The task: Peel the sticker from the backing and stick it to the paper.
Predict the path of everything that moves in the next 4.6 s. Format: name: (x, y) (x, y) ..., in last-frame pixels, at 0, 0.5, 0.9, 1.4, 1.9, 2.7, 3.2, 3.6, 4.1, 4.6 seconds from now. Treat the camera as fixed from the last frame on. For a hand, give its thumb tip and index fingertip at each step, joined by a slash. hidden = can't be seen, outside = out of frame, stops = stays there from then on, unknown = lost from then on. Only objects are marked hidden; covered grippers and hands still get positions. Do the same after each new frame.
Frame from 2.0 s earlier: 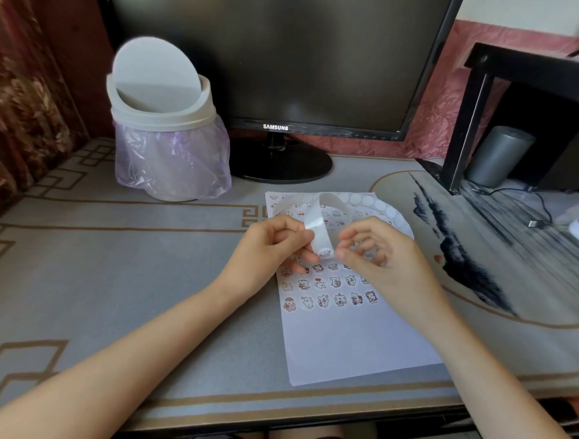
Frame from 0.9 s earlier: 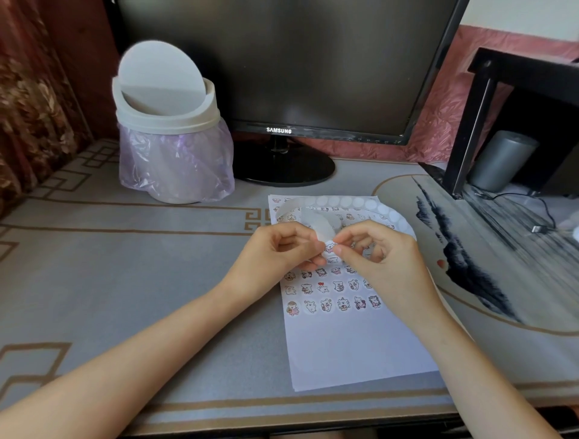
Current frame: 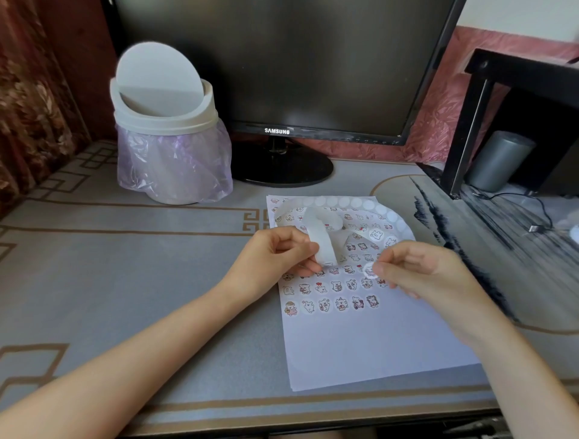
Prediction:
round cartoon sticker: (371, 270) (388, 296) stops
left hand: (315, 247)/(314, 255) (316, 249)/(314, 259) (316, 249)/(315, 258) (315, 249)/(315, 258) (316, 249)/(316, 259) (315, 248)/(314, 259) (313, 242)/(314, 251) (315, 235)/(317, 245) (320, 248)/(322, 254) (322, 249)/(325, 251)
right hand: (369, 270)/(375, 268) (381, 295)/(386, 293) (383, 298)/(388, 295) (382, 298)/(388, 294) (381, 301)/(393, 284) (379, 300)/(389, 284) (354, 258)/(360, 254) (331, 251)/(337, 241) (334, 251)/(333, 246) (331, 253)/(335, 251)

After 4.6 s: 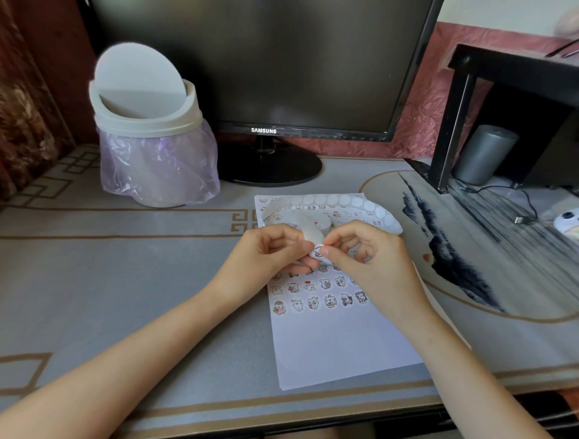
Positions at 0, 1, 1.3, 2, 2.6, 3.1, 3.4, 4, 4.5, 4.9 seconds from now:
round cartoon sticker: (319, 252) (319, 254) (319, 256) (364, 266) (393, 291) stops
left hand: (309, 247)/(313, 249) (309, 250)/(313, 252) (310, 249)/(313, 251) (303, 245)/(303, 253) stops
right hand: (318, 251)/(322, 249) (318, 252)/(322, 250) (318, 253)/(322, 252) (363, 261)/(366, 262) (388, 282)/(391, 285) (385, 287)/(391, 287) (385, 288)/(389, 288) (383, 290)/(393, 281) (384, 292)/(398, 281) (387, 262)/(393, 262)

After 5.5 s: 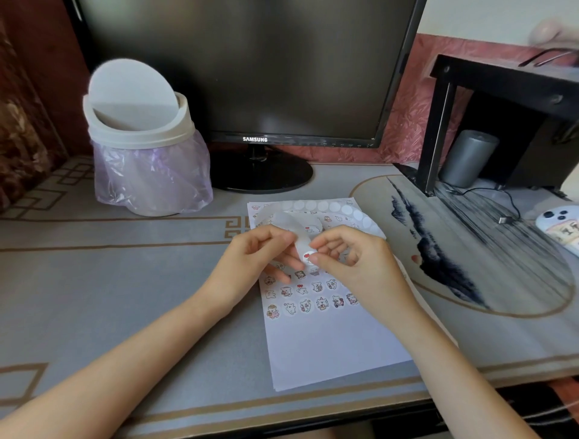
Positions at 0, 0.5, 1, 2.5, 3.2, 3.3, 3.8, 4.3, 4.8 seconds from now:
round cartoon sticker with red heart: (309, 258) (310, 259) (310, 263) (396, 291) stops
left hand: (293, 236)/(300, 249) (301, 253)/(304, 256) (303, 254)/(304, 259) (301, 254)/(297, 261) (301, 254)/(298, 262) (301, 254)/(298, 262) (301, 255)/(299, 262) (301, 256)/(300, 263) (298, 248)/(295, 256)
right hand: (307, 256)/(310, 248) (310, 256)/(313, 251) (310, 259)/(313, 257) (393, 286)/(396, 286) (390, 288)/(393, 286) (390, 288)/(394, 287) (387, 291)/(392, 286) (387, 287)/(396, 281) (370, 261)/(372, 259)

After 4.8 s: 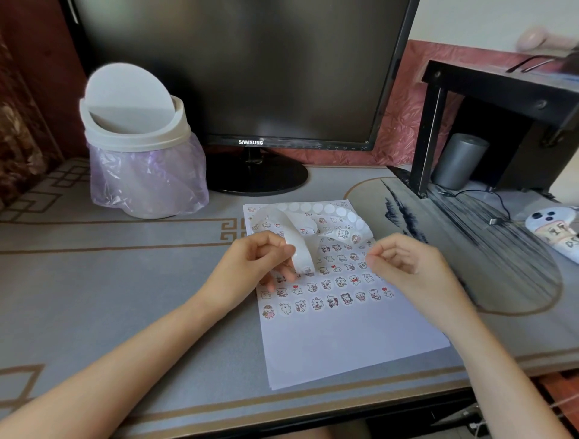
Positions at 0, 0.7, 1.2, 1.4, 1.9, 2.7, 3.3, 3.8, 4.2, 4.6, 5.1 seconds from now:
round cartoon sticker: hidden (305, 261) (305, 262) (305, 263) (306, 266) (393, 279) (402, 289) stops
left hand: (293, 249)/(290, 257) (293, 241)/(298, 256) (298, 256)/(299, 264) (299, 256)/(303, 263) (299, 255)/(303, 265) (301, 259)/(298, 273) stops
right hand: (364, 261)/(366, 259) (309, 257)/(310, 255) (308, 259)/(306, 255) (307, 259)/(308, 257) (306, 262)/(311, 263) (391, 275)/(393, 276) (399, 287)/(403, 286) (399, 286)/(402, 285) (394, 284)/(404, 280) (398, 280)/(408, 277) (392, 268)/(398, 267)

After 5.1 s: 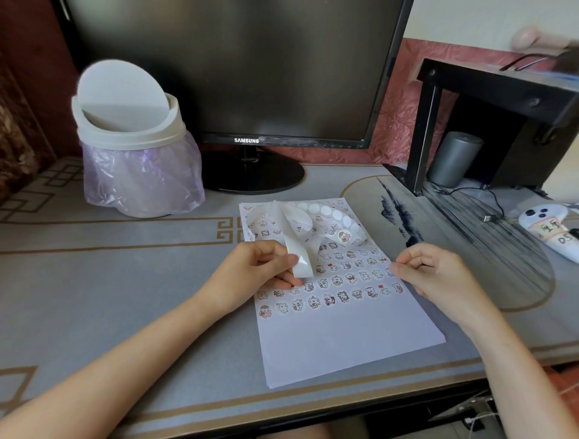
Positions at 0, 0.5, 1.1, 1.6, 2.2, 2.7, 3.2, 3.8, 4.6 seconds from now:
white sticker backing strip: (293, 234) (287, 226) (283, 225) (283, 225) (288, 225) (288, 226) (291, 230) stops
round cartoon sticker: hidden (298, 257) (300, 255) (301, 254) (299, 257) (283, 300) (271, 329) stops
left hand: (296, 257)/(296, 270) (285, 235)/(287, 251) (291, 250)/(296, 252) (291, 250)/(296, 251) (290, 248)/(292, 252) (286, 247)/(287, 253) (289, 252)/(289, 258) stops
right hand: (388, 265)/(394, 265) (301, 257)/(301, 250) (300, 254)/(302, 249) (300, 251)/(302, 248) (301, 254)/(302, 254) (282, 295)/(286, 295) (270, 324)/(272, 324) (265, 325)/(269, 322) (269, 314)/(283, 312)

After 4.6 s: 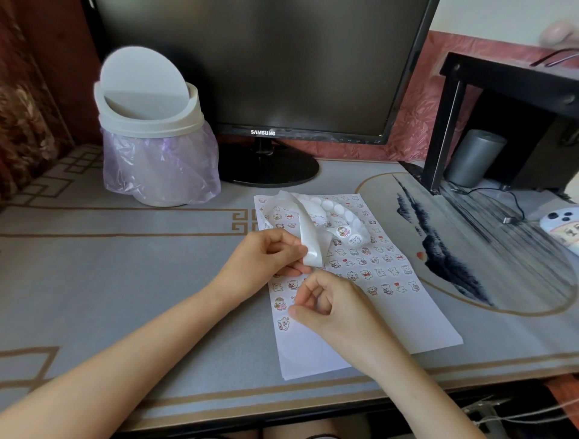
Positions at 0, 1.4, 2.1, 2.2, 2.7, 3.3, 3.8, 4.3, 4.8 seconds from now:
white sticker backing strip: (308, 225) (298, 216) (299, 217) (299, 217) (299, 218) (301, 218) (303, 217) (302, 219) (305, 223)
round cartoon sticker: hidden (308, 248) (309, 249) (309, 250) (308, 251) (309, 251) (310, 250) (308, 274) (301, 318)
left hand: (305, 249)/(305, 255) (295, 223)/(301, 239) (307, 240)/(307, 249) (307, 240)/(308, 249) (305, 240)/(306, 250) (306, 242)/(308, 248) (304, 240)/(305, 247) (301, 238)/(302, 246) (302, 243)/(303, 249)
right hand: (284, 307)/(299, 306) (311, 248)/(319, 240) (312, 248)/(311, 242) (312, 248)/(311, 240) (310, 250)/(311, 246) (311, 251)/(313, 248) (313, 249)/(316, 251) (309, 273)/(313, 272) (296, 311)/(303, 312)

